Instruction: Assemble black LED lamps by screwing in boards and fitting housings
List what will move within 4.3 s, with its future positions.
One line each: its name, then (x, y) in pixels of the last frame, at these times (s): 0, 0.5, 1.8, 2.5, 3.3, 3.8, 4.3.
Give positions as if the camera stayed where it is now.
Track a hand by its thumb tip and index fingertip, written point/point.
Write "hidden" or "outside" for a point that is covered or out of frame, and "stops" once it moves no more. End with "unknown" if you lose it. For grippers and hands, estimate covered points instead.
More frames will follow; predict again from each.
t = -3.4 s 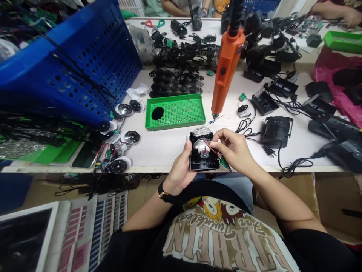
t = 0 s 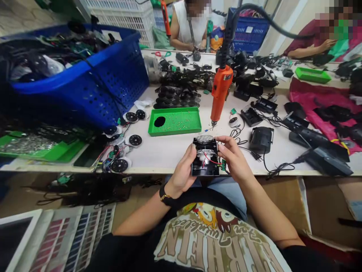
black LED lamp housing with lens and wired green board: (205, 156) (201, 154) (200, 150) (201, 150) (198, 150) (195, 148) (194, 149)
left hand: (196, 145)/(205, 141) (185, 141)/(199, 136) (187, 142)/(195, 136) (191, 137)/(200, 135) (194, 141)/(195, 135) (197, 146)/(191, 134) (195, 148)/(189, 134)
right hand: (218, 146)/(218, 140) (213, 144)/(210, 136) (211, 148)/(207, 151) (211, 148)/(207, 151) (209, 144)/(205, 140) (206, 145)/(201, 138) (207, 147)/(201, 138)

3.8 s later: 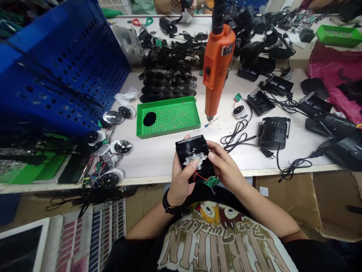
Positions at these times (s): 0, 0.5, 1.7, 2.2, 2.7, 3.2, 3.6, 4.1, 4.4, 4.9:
left hand: (196, 158)/(188, 138) (195, 161)/(185, 139) (182, 147)/(196, 141) (179, 148)/(200, 144) (180, 147)/(200, 145) (180, 146)/(200, 144) (182, 144)/(195, 142) (182, 144)/(197, 143) (184, 144)/(197, 143) (186, 146)/(196, 143)
right hand: (208, 154)/(201, 143) (209, 156)/(201, 143) (205, 157)/(207, 164) (206, 157)/(208, 163) (204, 156)/(207, 163) (204, 156)/(206, 163) (201, 155)/(203, 161) (202, 151)/(204, 158) stops

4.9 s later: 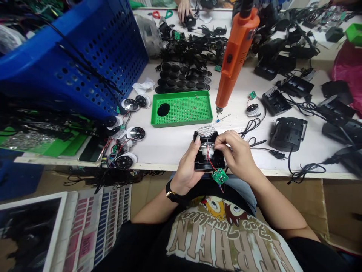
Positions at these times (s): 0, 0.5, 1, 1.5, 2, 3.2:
black LED lamp housing with lens and wired green board: (207, 150) (208, 150) (210, 151) (210, 153) (212, 155) (210, 160)
left hand: (199, 136)/(209, 135) (201, 135)/(214, 136) (207, 141)/(213, 133) (205, 145)/(212, 140) (194, 140)/(210, 137) (209, 158)/(203, 138)
right hand: (218, 142)/(218, 150) (225, 140)/(225, 136) (228, 140)/(225, 133) (225, 143)/(216, 135) (222, 147)/(213, 135) (217, 157)/(212, 143)

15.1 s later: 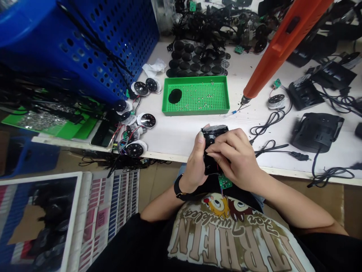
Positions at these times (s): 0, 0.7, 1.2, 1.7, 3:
black LED lamp housing with lens and wired green board: (214, 150) (218, 150) (219, 151) (209, 139) (213, 144)
right hand: (214, 152)/(209, 151) (223, 150)/(219, 130) (226, 146)/(217, 132) (221, 174)/(231, 136) (223, 165)/(215, 156)

